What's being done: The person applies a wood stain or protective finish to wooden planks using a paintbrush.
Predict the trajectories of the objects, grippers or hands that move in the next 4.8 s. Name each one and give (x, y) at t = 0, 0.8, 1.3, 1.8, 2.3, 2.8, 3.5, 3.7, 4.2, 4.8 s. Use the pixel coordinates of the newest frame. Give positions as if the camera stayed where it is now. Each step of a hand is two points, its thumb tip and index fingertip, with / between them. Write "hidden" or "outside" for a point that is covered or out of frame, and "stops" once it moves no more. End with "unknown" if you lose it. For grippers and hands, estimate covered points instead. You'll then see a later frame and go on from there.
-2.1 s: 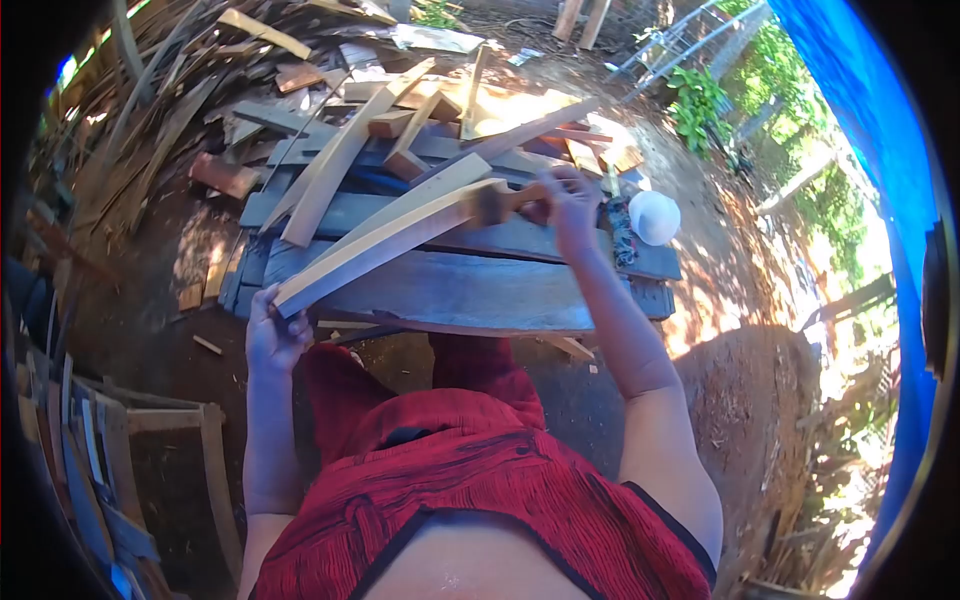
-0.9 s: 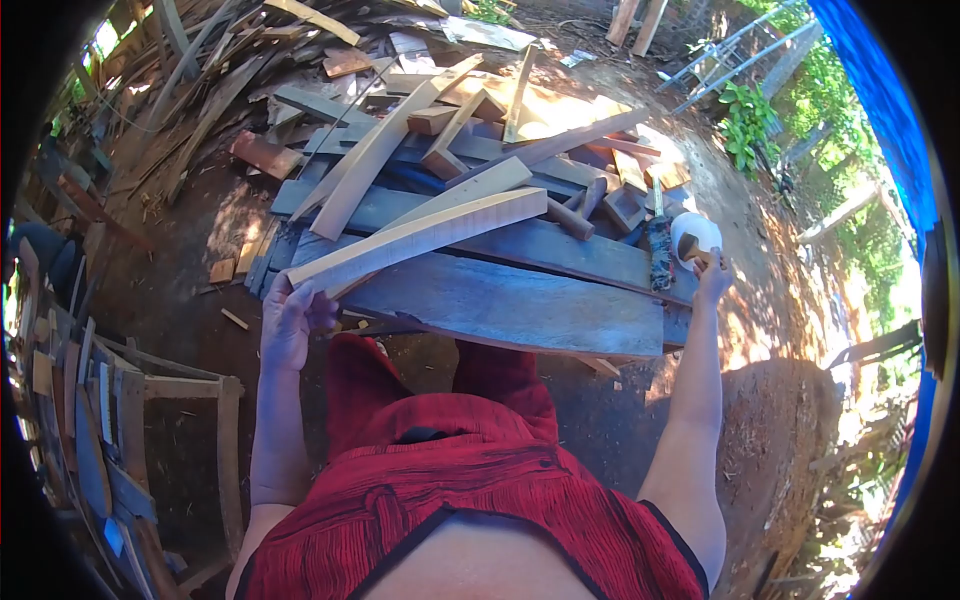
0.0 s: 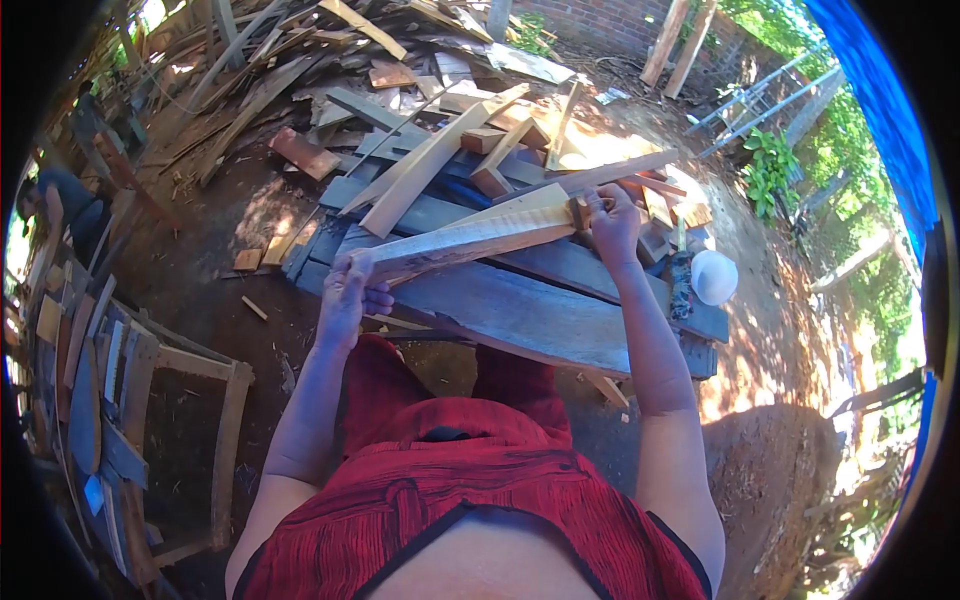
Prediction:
curved wooden plank: (468, 240) (460, 241) (470, 240) (462, 243) (465, 247) (471, 241) (469, 247) (480, 247) (470, 264) (475, 265)
wooden-handled paintbrush: (585, 211) (432, 224) (625, 208) (464, 203) (465, 207) (609, 201) (564, 214) (612, 199) (495, 235) (524, 219)
left hand: (368, 260)/(371, 255) (377, 279)/(375, 264) (375, 282)/(374, 266) (376, 282)/(374, 268) (375, 283)/(373, 267) (376, 283)/(374, 266) (358, 263)/(374, 265) (370, 278)/(377, 262) (383, 305)/(377, 263) (383, 310)/(371, 267)
right hand: (590, 191)/(596, 198) (463, 166)/(460, 183) (635, 175)/(637, 185) (455, 167)/(465, 175) (496, 155)/(495, 166) (617, 176)/(618, 183) (595, 183)/(591, 193) (625, 175)/(625, 184) (483, 198)/(503, 202) (553, 174)/(550, 181)

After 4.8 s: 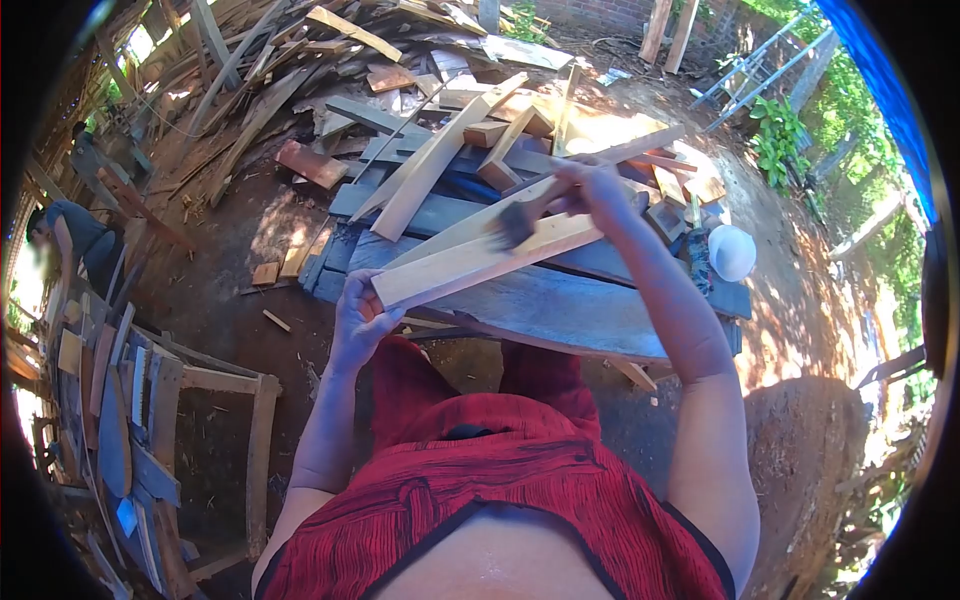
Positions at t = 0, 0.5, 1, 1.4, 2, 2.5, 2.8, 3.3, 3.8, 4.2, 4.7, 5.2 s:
curved wooden plank: (487, 261) (498, 238) (479, 247) (498, 233) (497, 236) (497, 239) (497, 240) (499, 243) (502, 248) (516, 251) (523, 250) (524, 256)
wooden-handled paintbrush: (533, 210) (635, 182) (588, 211) (434, 278) (634, 200) (462, 261) (494, 269) (624, 223) (726, 231) (743, 264) (732, 256) (731, 259)
left hand: (398, 314)/(383, 272) (396, 277)/(403, 266) (369, 257)/(394, 269) (363, 265)/(392, 277) unknown
right hand: (557, 162)/(555, 169) (659, 154)/(656, 164) (580, 204)/(588, 206) (471, 265)/(472, 260) (647, 184)/(647, 192) (472, 280)/(481, 275) (533, 254)/(524, 256) (636, 216)/(635, 220) (756, 235)/(749, 236) (762, 258)/(757, 261) (750, 251)/(745, 254) (747, 251)/(744, 253)

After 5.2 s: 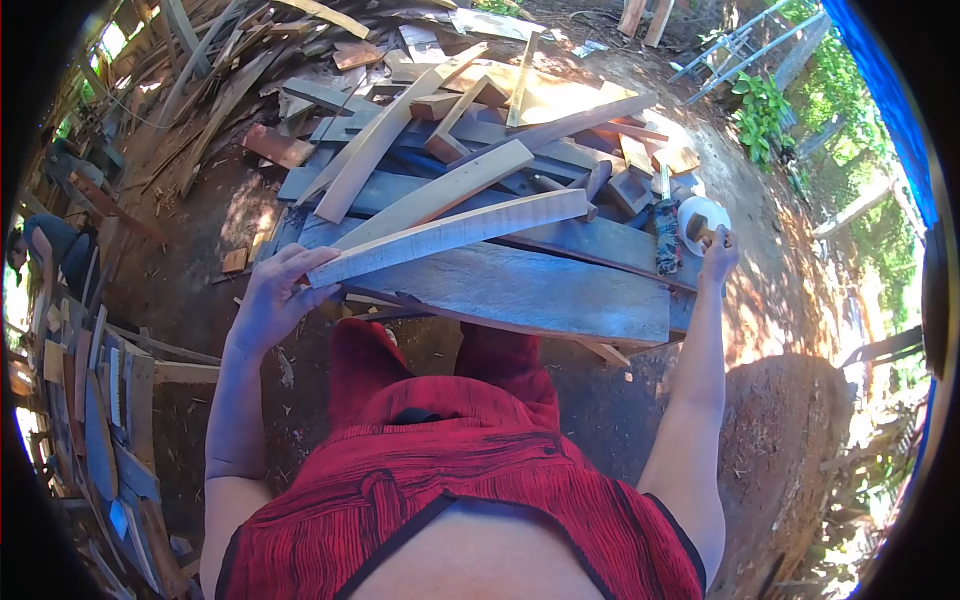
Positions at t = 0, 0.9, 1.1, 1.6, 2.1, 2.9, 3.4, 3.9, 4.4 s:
curved wooden plank: (447, 234) (420, 237) (390, 242) (369, 250) (398, 241) (434, 228) (435, 216) (405, 208) (422, 205)
wooden-handled paintbrush: (702, 232) (563, 191) (426, 213) (392, 226) (441, 207) (508, 177) (600, 184) (468, 207) (585, 178)
left hand: (334, 289)/(337, 252) (325, 292)/(327, 259) (322, 284)/(321, 254) (322, 286)/(323, 258) (321, 285)/(323, 253) (324, 280)/(327, 249) (318, 257)/(324, 243) (306, 222)/(317, 229) (303, 222)/(317, 227)
right hand: (720, 224)/(717, 226) (580, 163)/(580, 175) (458, 185)/(456, 193) (446, 168)/(441, 186) (496, 165)/(489, 178) (579, 139)/(565, 152) (622, 167)/(618, 176) (549, 180)/(529, 186) (601, 158)/(598, 165)

